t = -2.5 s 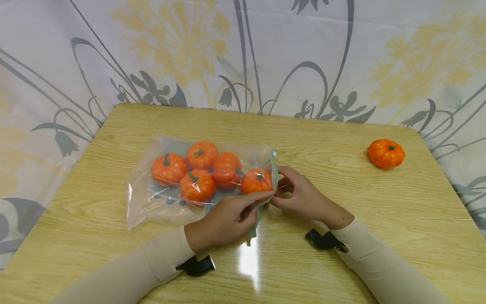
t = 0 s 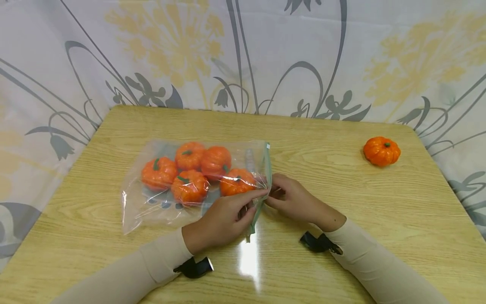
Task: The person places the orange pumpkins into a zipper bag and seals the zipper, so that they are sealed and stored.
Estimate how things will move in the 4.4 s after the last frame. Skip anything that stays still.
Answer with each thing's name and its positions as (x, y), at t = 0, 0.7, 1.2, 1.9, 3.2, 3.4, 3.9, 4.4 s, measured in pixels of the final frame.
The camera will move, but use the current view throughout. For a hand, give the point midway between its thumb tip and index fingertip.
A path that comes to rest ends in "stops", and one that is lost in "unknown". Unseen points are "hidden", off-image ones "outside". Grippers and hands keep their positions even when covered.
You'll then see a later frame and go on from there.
right hand: (263, 193) (276, 177) (293, 164) (313, 150) (354, 136) (362, 133) (374, 134) (377, 137)

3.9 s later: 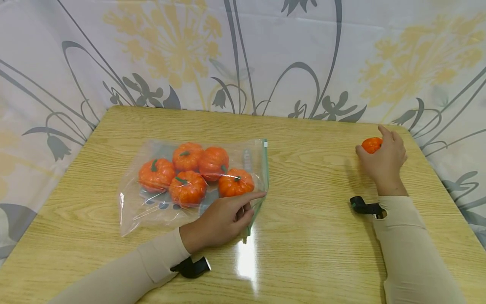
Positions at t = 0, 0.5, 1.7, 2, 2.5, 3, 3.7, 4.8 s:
small orange pumpkin: (374, 149) (374, 149) (343, 149) (336, 150) (328, 152) (321, 153) (311, 157) (295, 166)
right hand: (370, 135) (372, 137) (342, 146) (335, 148) (327, 150) (320, 152) (310, 156) (294, 167)

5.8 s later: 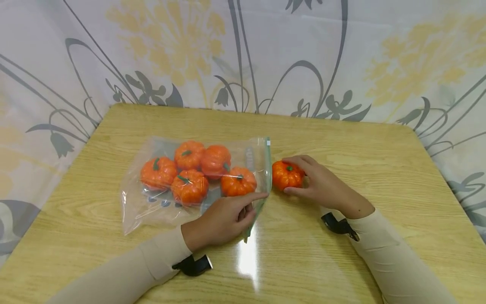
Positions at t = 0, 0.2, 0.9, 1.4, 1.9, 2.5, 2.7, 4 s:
small orange pumpkin: (288, 176) (287, 176) (282, 178) (277, 180) (274, 183) (270, 186) (269, 187) (265, 192)
right hand: (285, 176) (284, 177) (279, 179) (275, 182) (273, 184) (269, 187) (268, 188) (263, 195)

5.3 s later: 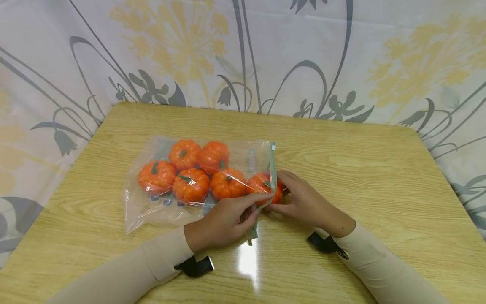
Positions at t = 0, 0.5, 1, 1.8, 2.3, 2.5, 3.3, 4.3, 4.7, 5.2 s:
small orange pumpkin: (265, 189) (265, 189) (264, 188) (262, 188) (258, 186) (258, 186) (259, 182) (255, 182) stops
right hand: (267, 191) (266, 190) (266, 191) (267, 190) (267, 190) (266, 191) (269, 185) (277, 174) (283, 155) (277, 158)

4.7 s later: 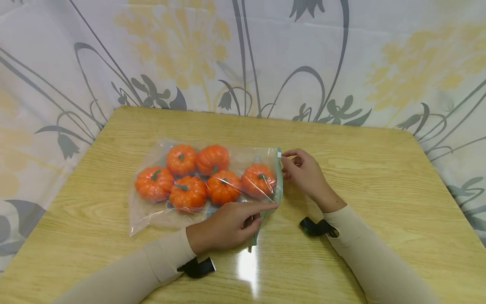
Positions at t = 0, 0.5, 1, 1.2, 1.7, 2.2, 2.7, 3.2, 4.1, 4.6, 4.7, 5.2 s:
clear zipper bag with green seal: (207, 186) (208, 188) (209, 189) (208, 189) (206, 188) (205, 188) (205, 187) (205, 188) (199, 183) stops
left hand: (272, 212) (275, 209) (277, 147) (274, 140) (274, 149) (274, 153) (273, 156) (270, 150) (260, 138) stops
right hand: (283, 158) (277, 161) (277, 161) (276, 161) (273, 162) (271, 165) (274, 162) (271, 163) (267, 173) (267, 181) (267, 183) (269, 194)

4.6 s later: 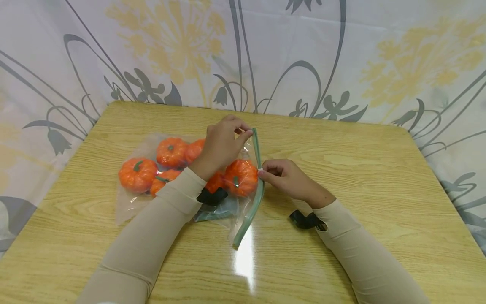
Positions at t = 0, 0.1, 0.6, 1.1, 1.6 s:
clear zipper bag with green seal: (192, 180) (193, 180) (191, 179) (191, 179) (200, 174)
left hand: (255, 134) (255, 134) (253, 131) (255, 130) (269, 128)
right hand: (262, 178) (263, 180) (265, 191) (262, 206) (266, 214)

